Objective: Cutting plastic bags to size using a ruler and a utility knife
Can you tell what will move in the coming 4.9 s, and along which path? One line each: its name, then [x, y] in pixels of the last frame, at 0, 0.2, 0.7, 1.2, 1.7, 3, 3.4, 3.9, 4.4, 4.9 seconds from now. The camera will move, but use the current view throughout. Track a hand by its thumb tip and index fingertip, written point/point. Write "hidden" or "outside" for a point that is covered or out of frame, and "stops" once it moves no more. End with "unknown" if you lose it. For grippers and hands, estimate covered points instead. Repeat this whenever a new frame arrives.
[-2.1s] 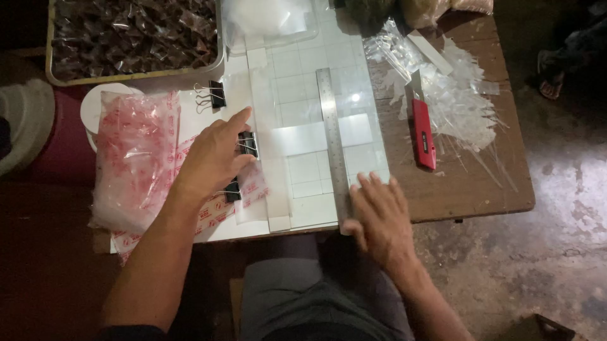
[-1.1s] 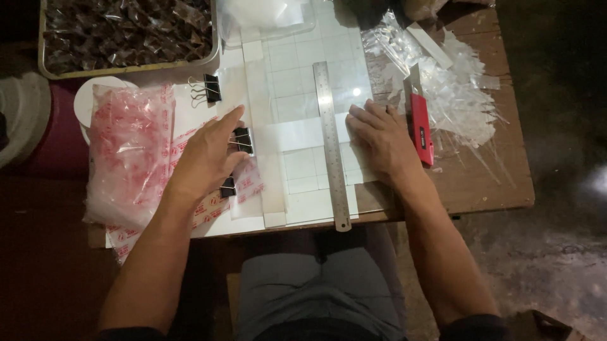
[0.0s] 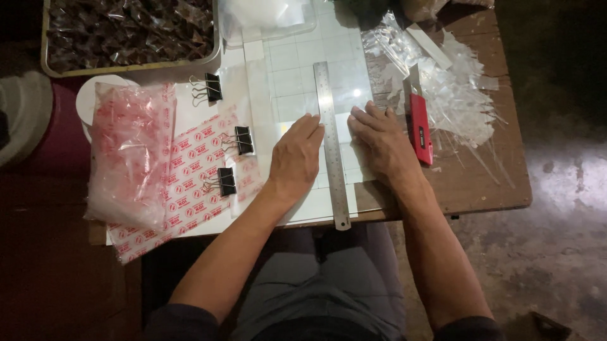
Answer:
left hand: [320, 139]/[322, 130] [321, 138]/[323, 130] [321, 138]/[324, 129] [319, 140]/[323, 129] [320, 138]/[324, 128] [247, 157]/[250, 136] [247, 158]/[250, 135] [314, 141]/[318, 128] [321, 136]/[325, 127] [321, 137]/[325, 126]
right hand: [356, 137]/[347, 120] [355, 136]/[348, 119] [316, 219]/[328, 179] [319, 221]/[332, 183] [371, 149]/[361, 124] [369, 149]/[359, 123] [369, 149]/[358, 123] [369, 148]/[358, 123] [370, 147]/[360, 123] [319, 226]/[335, 184]

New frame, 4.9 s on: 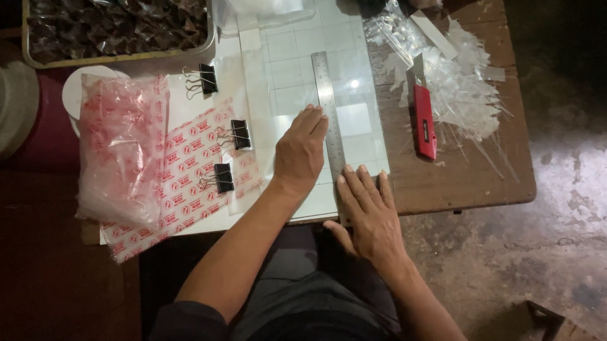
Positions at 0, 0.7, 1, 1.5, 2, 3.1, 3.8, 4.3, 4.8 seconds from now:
left hand: [321, 130]/[325, 119] [323, 129]/[326, 118] [323, 129]/[326, 118] [323, 129]/[327, 118] [324, 129]/[327, 117] [324, 128]/[326, 118] [341, 142]/[327, 124] [339, 149]/[326, 126] [334, 148]/[330, 120]
right hand: [320, 223]/[337, 179] [322, 221]/[337, 178] [324, 221]/[337, 178] [322, 221]/[337, 178] [322, 222]/[336, 178] [326, 218]/[336, 179] [325, 218]/[337, 178] [380, 158]/[389, 147] [415, 124]/[425, 109]

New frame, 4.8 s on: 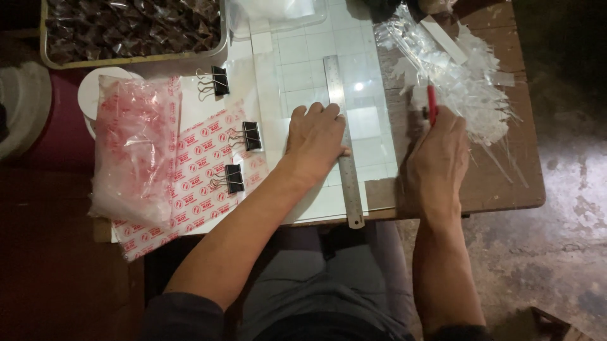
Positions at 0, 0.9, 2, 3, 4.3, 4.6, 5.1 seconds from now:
red utility knife: [432, 106] [357, 148] [403, 131] [423, 108] [358, 141] [357, 144] [375, 177]
right hand: [425, 128]/[435, 114] [365, 182]/[362, 140] [404, 168]/[401, 118] [366, 127]/[366, 113] [368, 178]/[366, 140] [370, 184]/[365, 146] [389, 224]/[385, 180]

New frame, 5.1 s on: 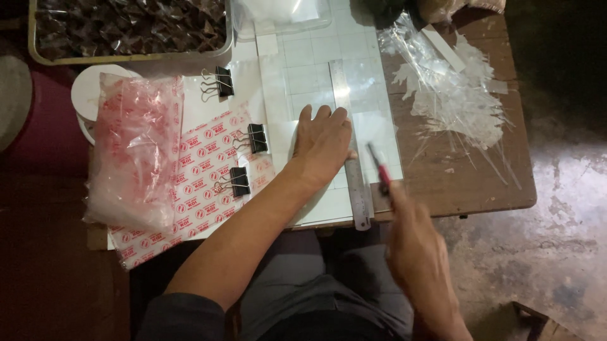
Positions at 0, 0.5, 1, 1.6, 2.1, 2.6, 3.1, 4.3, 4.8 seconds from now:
steel ruler: [349, 144] [349, 144] [349, 144] [349, 144] [349, 144] [347, 148] [368, 133] [462, 103] [365, 135]
red utility knife: [385, 180] [428, 113] stops
black binder clip holding a stack of clear plastic bags: [257, 138] [257, 138] [257, 138] [257, 138] [257, 138] [257, 138] [257, 138] [370, 103] [297, 132]
cut clear plastic bag pieces: [368, 128] [368, 128] [369, 126] [374, 126] [321, 63] outside hidden hidden hidden
left hand: [354, 152]/[340, 138] [352, 153]/[344, 128] [354, 153]/[345, 125] [370, 151]/[358, 112] [314, 62]/[328, 60] outside [257, 163]/[248, 115] [375, 116]/[367, 95] [296, 148]/[295, 113]
right hand: [398, 226]/[393, 183] [422, 148]/[426, 107] [370, 135]/[364, 107] [380, 134]/[404, 97] [361, 161]/[382, 134] [344, 226]/[349, 197] [404, 215]/[401, 181] [502, 238]/[496, 199] [376, 235]/[381, 205]

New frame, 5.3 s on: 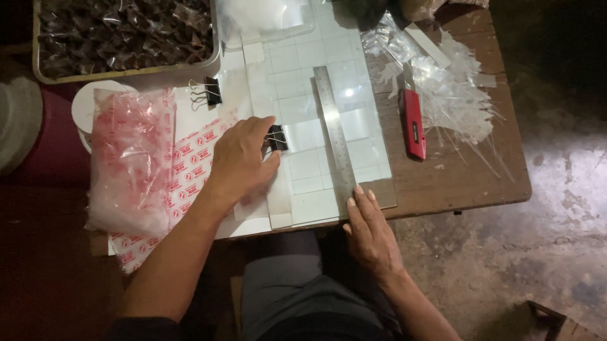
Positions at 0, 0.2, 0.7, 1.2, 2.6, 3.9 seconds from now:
left hand: [276, 156]/[273, 122] [273, 155]/[271, 122] [273, 157]/[270, 121] [274, 158]/[270, 125] [293, 162]/[276, 118] [320, 145]/[323, 134]
right hand: [342, 225]/[348, 201] [341, 221]/[347, 198] [333, 224]/[343, 200] [344, 236]/[354, 190] [360, 137]/[350, 123] [338, 227]/[337, 200]

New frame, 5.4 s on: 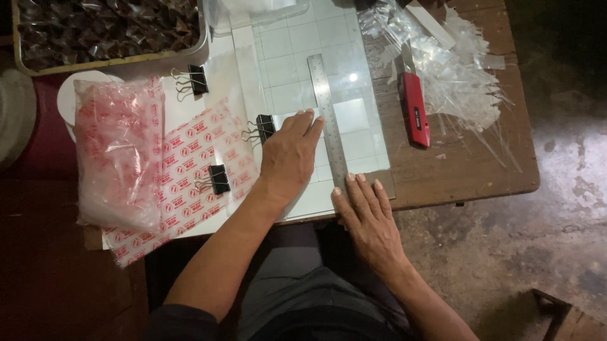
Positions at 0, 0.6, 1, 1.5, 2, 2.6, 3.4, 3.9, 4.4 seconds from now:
red utility knife: [414, 99] [414, 99] [414, 99] [414, 99] [414, 99] [414, 99] [414, 90] [348, 133] [347, 149]
left hand: [311, 138]/[320, 121] [312, 136]/[321, 120] [310, 137]/[321, 121] [310, 134]/[320, 123] [314, 135]/[320, 123] [336, 145]/[324, 124] [331, 146]/[324, 127] [334, 146]/[323, 128] [336, 147]/[323, 127]
right hand: [338, 215]/[333, 189] [333, 219]/[332, 189] [333, 219]/[331, 189] [334, 218]/[332, 189] [334, 217]/[333, 189] [325, 227]/[332, 189] [412, 109]/[423, 91] [358, 167]/[348, 126] [356, 188]/[349, 144]

